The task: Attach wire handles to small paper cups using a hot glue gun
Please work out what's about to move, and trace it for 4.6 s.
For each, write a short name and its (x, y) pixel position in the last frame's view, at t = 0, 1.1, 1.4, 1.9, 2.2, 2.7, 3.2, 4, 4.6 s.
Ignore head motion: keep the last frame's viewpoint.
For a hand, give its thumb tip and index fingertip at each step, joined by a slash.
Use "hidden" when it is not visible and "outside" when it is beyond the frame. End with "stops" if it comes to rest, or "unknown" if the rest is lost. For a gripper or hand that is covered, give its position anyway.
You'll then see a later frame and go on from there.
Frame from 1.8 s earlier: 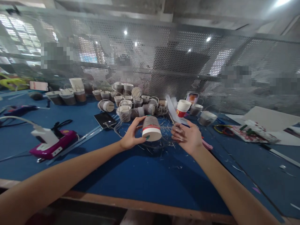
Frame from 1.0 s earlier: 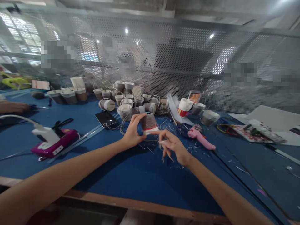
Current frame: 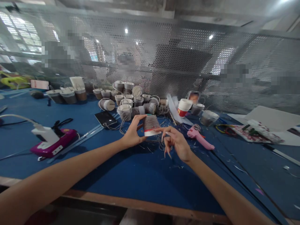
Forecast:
red and white paper cup wrapped in twine: (152, 126) (152, 125) (152, 125) (152, 125) (151, 125) (151, 125) (154, 130) (154, 131) (146, 118)
pink hot glue gun: (198, 136) (198, 136) (198, 136) (198, 136) (198, 136) (198, 136) (198, 136) (198, 136) (193, 132)
loose length of gray twine: (162, 139) (166, 140) (166, 143) (166, 143) (165, 142) (167, 141) (164, 145) (161, 148) (159, 140)
left hand: (147, 137)/(148, 117) (150, 138)/(147, 117) (149, 137)/(149, 116) (148, 137)/(147, 117) (148, 136)/(148, 117) (147, 136)/(148, 118) (153, 142)/(150, 120) (150, 139)/(153, 120) (146, 128)/(139, 110)
right hand: (167, 132)/(166, 137) (176, 124)/(174, 130) (177, 131)/(174, 135) (181, 126)/(178, 135) (172, 133)/(169, 142) (188, 127)/(183, 130) (162, 141)/(167, 119) (161, 141)/(163, 121) (184, 132)/(196, 126)

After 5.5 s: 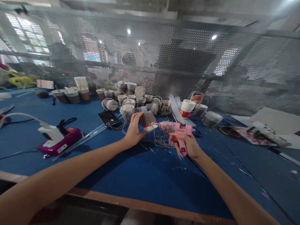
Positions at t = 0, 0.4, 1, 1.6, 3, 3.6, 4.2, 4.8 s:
pink hot glue gun: (178, 131) (176, 133) (176, 132) (179, 131) (191, 125) (200, 140) stops
loose length of gray twine: (162, 141) (162, 141) (162, 141) (162, 141) (162, 141) (161, 139) (169, 138) (168, 145)
right hand: (174, 133)/(172, 138) (172, 135)/(171, 139) (173, 135)/(172, 140) (175, 134)/(176, 140) (185, 128)/(186, 131) (164, 137)/(165, 135) (185, 124)/(181, 126) (169, 142)/(172, 136)

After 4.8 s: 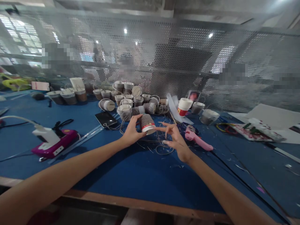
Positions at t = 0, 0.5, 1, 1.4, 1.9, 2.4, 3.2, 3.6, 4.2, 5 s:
red and white paper cup wrapped in twine: (148, 124) (150, 123) (149, 121) (149, 121) (149, 121) (151, 122) (150, 123) (147, 117) (158, 130) (159, 134)
loose length of gray twine: (162, 144) (165, 144) (165, 141) (163, 141) (167, 136) (161, 139) (162, 138) (164, 143) (166, 152) (166, 155)
left hand: (146, 132)/(143, 115) (146, 133)/(145, 116) (147, 132)/(142, 114) (148, 132)/(142, 115) (148, 131)/(142, 115) (150, 135)/(144, 116) (150, 134)/(143, 115) (147, 131)/(138, 113) (153, 146)/(153, 121) (154, 153)/(154, 119)
right hand: (166, 141)/(169, 135) (171, 133)/(173, 130) (184, 127)/(193, 123) (171, 143)/(170, 137) (183, 130)/(187, 124) (172, 140)/(171, 131) (177, 135)/(173, 131) unknown

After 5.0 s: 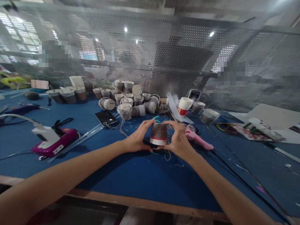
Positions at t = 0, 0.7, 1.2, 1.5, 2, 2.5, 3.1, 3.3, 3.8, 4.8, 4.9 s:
red and white paper cup wrapped in twine: (159, 134) (157, 135) (146, 116) (147, 117) (145, 118) (147, 121) stops
pink hot glue gun: (196, 137) (196, 137) (189, 133) (189, 134) (175, 126) (169, 132) (170, 132) (170, 132) (174, 130) (176, 127) (177, 127)
loose length of gray twine: (167, 154) (166, 154) (157, 145) stops
left hand: (154, 152)/(154, 119) (152, 146)/(156, 122) (144, 126)/(139, 110) (144, 127)/(139, 111) (144, 127)/(140, 111) (145, 130)/(143, 113) (145, 130)/(144, 114) (144, 130)/(144, 114) (144, 128)/(142, 113) (146, 128)/(142, 112) (147, 129)/(142, 112)
right hand: (156, 146)/(167, 122) (156, 150)/(165, 122) (184, 126)/(196, 122) (186, 138)/(192, 132) (169, 129)/(170, 135) (163, 136)/(166, 145) (164, 137)/(168, 146) (164, 136)/(168, 145) (167, 134)/(171, 143) (170, 131)/(176, 140) (171, 131)/(176, 139)

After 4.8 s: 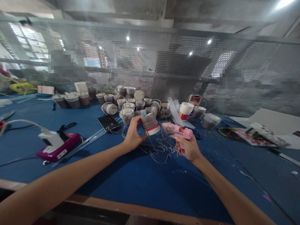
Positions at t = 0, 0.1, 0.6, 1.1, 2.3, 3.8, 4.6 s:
red and white paper cup wrapped in twine: (150, 124) (151, 124) (151, 124) (152, 124) (153, 128) (159, 134) (153, 129)
pink hot glue gun: (179, 133) (179, 133) (187, 133) (196, 147) stops
loose length of gray twine: (160, 150) (160, 150) (160, 150) (156, 146) (166, 150) (163, 154) (163, 148)
left hand: (149, 133)/(144, 117) (149, 134)/(145, 118) (147, 134)/(144, 115) (149, 135)/(145, 115) (150, 139)/(149, 119) (154, 150)/(155, 123) (153, 140)/(149, 121)
right hand: (172, 136)/(178, 145) (173, 136)/(178, 144) (186, 135)/(195, 129) (176, 131)/(169, 147) (178, 129)/(176, 138) (163, 146)/(172, 120) (166, 141)/(171, 148)

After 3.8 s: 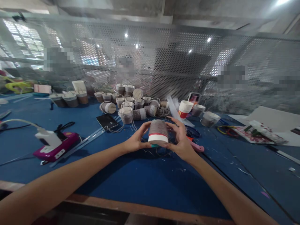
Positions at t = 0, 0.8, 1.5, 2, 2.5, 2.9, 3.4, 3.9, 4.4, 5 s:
red and white paper cup wrapped in twine: (158, 133) (153, 128) (156, 133) (155, 134) (142, 118) (144, 120) (148, 124) (149, 125) (148, 124) (150, 125)
pink hot glue gun: (195, 145) (195, 145) (195, 145) (195, 145) (186, 139) (180, 129) (173, 134) (172, 135) (176, 133) (178, 130)
loose length of gray twine: (163, 153) (162, 146) (160, 151) (162, 149) (160, 144) stops
left hand: (154, 148)/(154, 122) (152, 139)/(148, 120) (154, 148)/(153, 125) (153, 144)/(152, 123) (146, 127)/(136, 114) (147, 130)/(139, 115) (147, 134)/(144, 116) (148, 134)/(145, 117) (148, 133)/(143, 115) (149, 136)/(144, 117)
right hand: (162, 145)/(171, 118) (165, 139)/(170, 146) (161, 147)/(168, 123) (162, 144)/(168, 123) (184, 144)/(189, 137) (181, 135)/(183, 133) (170, 139)/(168, 144) (168, 142)/(167, 143) (173, 140)/(175, 144) (175, 135)/(177, 140)

